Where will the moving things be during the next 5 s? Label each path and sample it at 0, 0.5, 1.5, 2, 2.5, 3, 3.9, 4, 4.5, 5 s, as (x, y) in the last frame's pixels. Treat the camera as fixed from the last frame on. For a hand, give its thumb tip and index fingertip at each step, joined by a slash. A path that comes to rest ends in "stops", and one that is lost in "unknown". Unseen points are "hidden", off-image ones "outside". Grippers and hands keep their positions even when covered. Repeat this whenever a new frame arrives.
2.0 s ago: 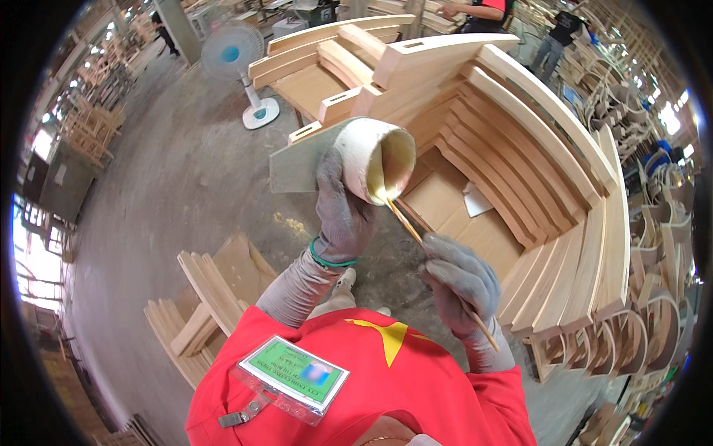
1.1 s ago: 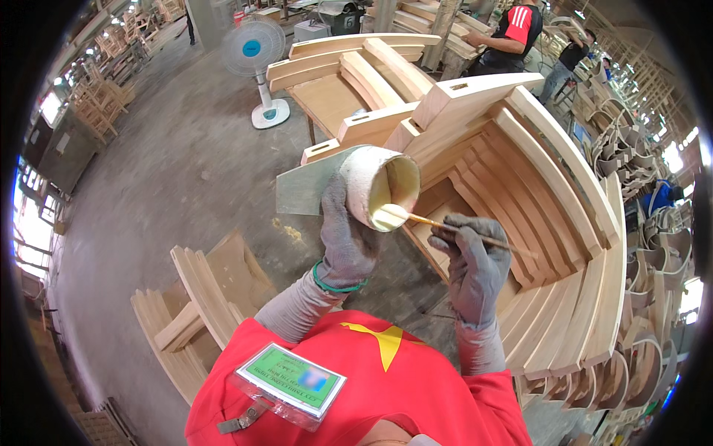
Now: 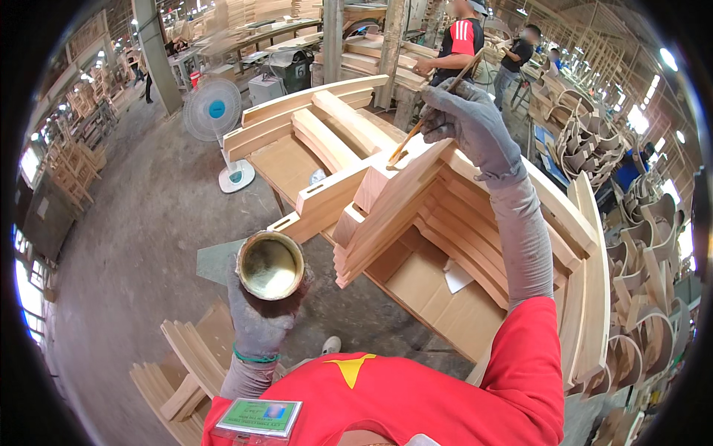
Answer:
white glue cup: (270, 266) (271, 262) (268, 268) (262, 266) (267, 264) (274, 259) (455, 306) (478, 313) (512, 282) (524, 270)
thin wooden glue brush: (437, 106) (448, 99) (429, 95) (407, 98) (428, 113) (455, 93) (543, 359) (543, 359) (556, 375) (542, 376)
flat gray-green sheet: (218, 262) (220, 258) (217, 265) (211, 265) (213, 261) (219, 257) (367, 283) (388, 292) (440, 252) (473, 238)
left hand: (240, 259)/(265, 242) (253, 261)/(266, 240) (279, 278)/(262, 246) (245, 269)/(254, 246) (232, 261)/(259, 240) (255, 262)/(264, 236) (412, 287)/(450, 257) (430, 307)/(465, 263) (477, 264)/(500, 242) (500, 250)/(514, 235)
right hand: (430, 91)/(427, 99) (442, 82)/(440, 90) (412, 96)/(414, 102) (394, 121)/(396, 123) (417, 106)/(418, 111) (445, 99)/(438, 94) (516, 356)/(539, 349) (528, 360)/(548, 356) (549, 371)/(561, 368) (540, 371)/(549, 368)

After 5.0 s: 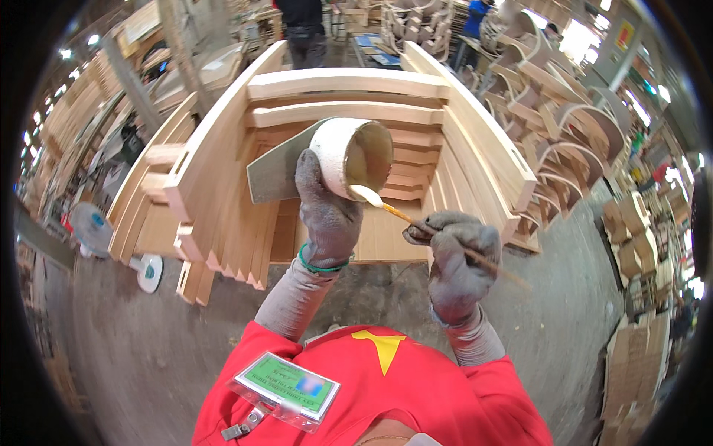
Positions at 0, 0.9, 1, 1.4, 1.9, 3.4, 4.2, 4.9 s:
white glue cup: (352, 158) (389, 193) (387, 193) (378, 191) hidden (372, 192) (384, 196) (348, 167)
thin wooden glue brush: (443, 239) (576, 139) (573, 140) (570, 124) (561, 118) (544, 116) (582, 195) hidden
flat gray-green sheet: (278, 171) (342, 172) (340, 174) (331, 174) hidden (324, 176) (333, 176) (291, 163)
left hand: (305, 161)/(321, 138) (362, 174)/(390, 171) (360, 175)/(387, 172) (352, 173)/(380, 170) unknown
right hand: (435, 236)/(444, 225) (564, 127)/(564, 141) (561, 128)/(562, 142) (555, 112)/(558, 126) (544, 110)/(548, 119) (530, 118)/(533, 121) (572, 201)/(566, 194) (537, 212)/(542, 193)

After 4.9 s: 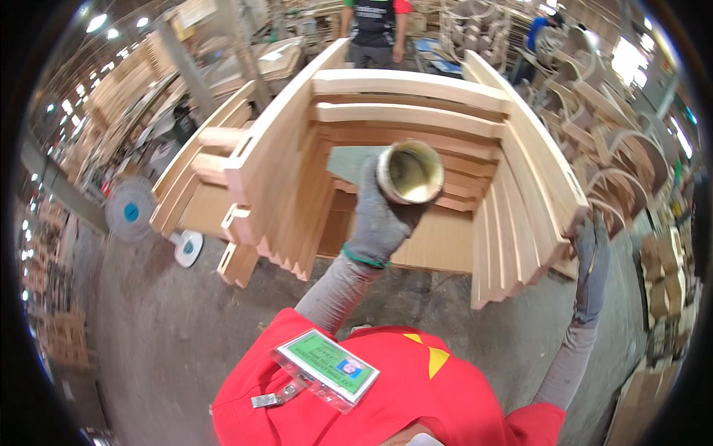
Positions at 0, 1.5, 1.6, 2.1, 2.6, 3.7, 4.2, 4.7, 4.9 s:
white glue cup: (409, 173) (368, 95) (368, 94) (368, 80) (409, 105) (484, 212) (485, 208) (487, 214) (475, 208)
thin wooden glue brush: hidden hidden (556, 257) (563, 236) (624, 226) (553, 278) (541, 288) (545, 285) (599, 227)
flat gray-green sheet: (352, 163) (322, 97) (324, 92) (327, 76) (367, 89) (413, 184) (414, 186) (428, 193) (429, 182)
wooden chair frame: (412, 86) (408, 84) (426, 84) (433, 82) (419, 74) stops
left hand: (378, 159)/(403, 149) (339, 88)/(362, 80) (339, 86)/(359, 78) (347, 69)/(364, 64) (407, 98)/(411, 88) (478, 228)/(453, 177) (487, 236)/(443, 176) (466, 207)/(466, 182) (453, 188)/(474, 185)
right hand: (581, 236)/(588, 217) (550, 230)/(563, 225) (549, 229)/(562, 225) (547, 211)/(554, 223) (613, 204)/(606, 189) (552, 276)/(564, 275) (533, 283)/(547, 280) (552, 280)/(558, 275) (608, 216)/(602, 221)

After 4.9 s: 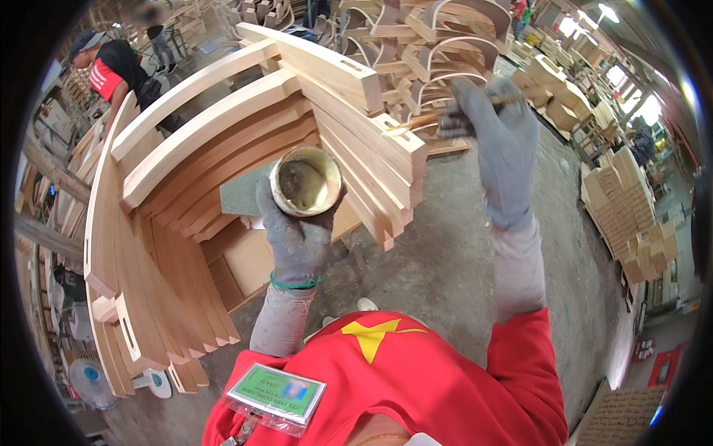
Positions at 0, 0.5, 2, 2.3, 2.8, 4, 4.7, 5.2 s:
white glue cup: (305, 182) (290, 195) (272, 201) (279, 196) (280, 204) (282, 223) (202, 383) (171, 399)
thin wooden glue brush: (457, 113) (456, 86) (418, 70) (404, 66) (481, 94) (471, 153) (208, 338) (164, 372)
flat gray-green sheet: (243, 193) (235, 203) (218, 211) (223, 205) (221, 217) (217, 249) (197, 438) (167, 443)
left hand: (268, 180)/(290, 159) (257, 192)/(276, 175) (236, 200)/(258, 181) (244, 194)/(265, 176) (240, 205)/(262, 182) (252, 230)/(259, 202) (189, 421)/(175, 385) (161, 428)/(148, 398)
right hand: (460, 95)/(457, 103) (431, 83)/(442, 93) (399, 88)/(399, 85) (391, 78)/(397, 76) (460, 104)/(461, 99) (457, 153)/(462, 144) (217, 355)/(196, 347) (169, 384)/(158, 379)

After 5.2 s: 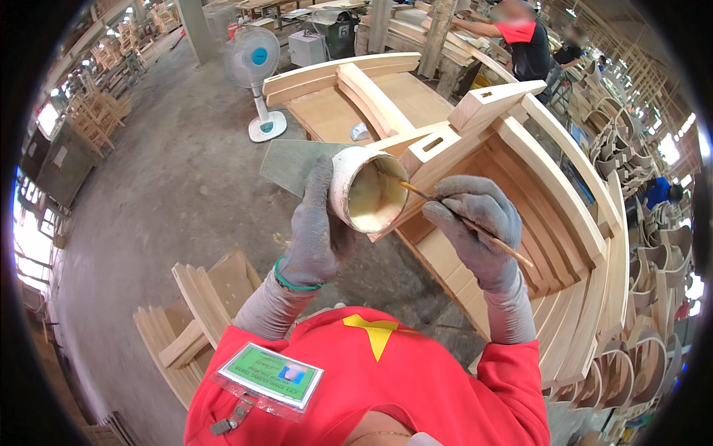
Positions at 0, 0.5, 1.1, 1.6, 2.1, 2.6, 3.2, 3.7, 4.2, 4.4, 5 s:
white glue cup: (369, 191) (308, 177) (295, 186) (291, 186) (289, 187) (278, 189) (281, 187) (277, 185) (282, 181) (280, 180) (287, 186)
thin wooden glue brush: (459, 216) (527, 197) (481, 173) (487, 177) (557, 153) (457, 136) (438, 129) (453, 128) (457, 98) (455, 122) (435, 110)
flat gray-green sheet: (292, 165) (244, 168) (237, 178) (233, 179) (231, 180) (223, 185) (225, 182) (221, 180) (225, 178) (223, 176) (231, 177)
left hand: (323, 166)/(357, 155) (266, 170)/(292, 150) (254, 177)/(280, 162) (255, 178)/(276, 160) (250, 179)/(275, 161) (240, 184)/(263, 165) (243, 182)/(266, 163) (238, 180)/(260, 162) (244, 177)/(266, 160) (241, 174)/(265, 157) (249, 178)/(275, 162)
right hand: (432, 213)/(450, 207) (499, 201)/(503, 181) (484, 183)/(481, 158) (485, 182)/(481, 156) (538, 140)/(535, 123) (443, 149)/(438, 136) (428, 149)/(420, 142) (431, 152)/(432, 140) (444, 117)/(440, 108) (437, 145)/(440, 130) (436, 130)/(425, 117)

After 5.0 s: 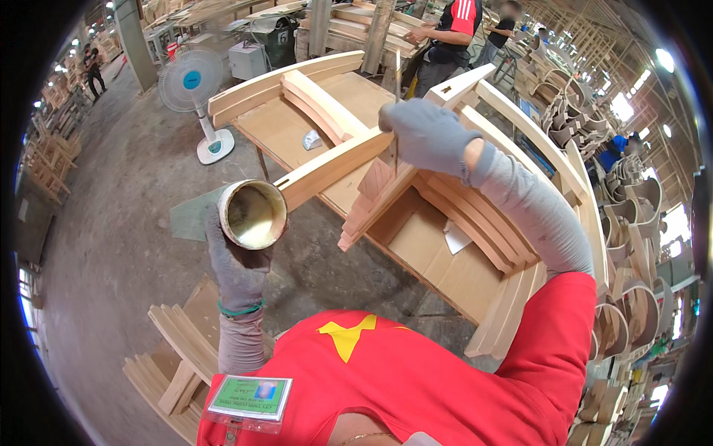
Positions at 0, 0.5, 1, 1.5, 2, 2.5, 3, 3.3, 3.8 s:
white glue cup: (253, 215) (283, 202) (314, 218) (306, 212) (310, 201) (301, 198) (338, 182) (333, 182) (332, 183)
thin wooden glue brush: (397, 114) (450, 176) (433, 204) (440, 218) (425, 222) (427, 209) (440, 97) (433, 98) (440, 91)
flat gray-green sheet: (193, 216) (208, 206) (222, 243) (217, 265) (225, 264) (242, 264) (272, 209) (265, 207) (265, 205)
left hand: (212, 214)/(235, 191) (228, 203)/(258, 175) (322, 238)/(270, 212) (327, 231)/(266, 220) (297, 228)/(239, 199) (281, 228)/(248, 200) (347, 196)/(338, 157) (318, 192)/(320, 160) (306, 191)/(317, 159)
right hand: (400, 134)/(387, 121) (455, 179)/(444, 168) (420, 212)/(426, 191) (447, 226)/(468, 207) (437, 222)/(446, 209) (443, 198)/(438, 194) (438, 80)/(430, 86) (430, 83)/(424, 88) (431, 78)/(432, 86)

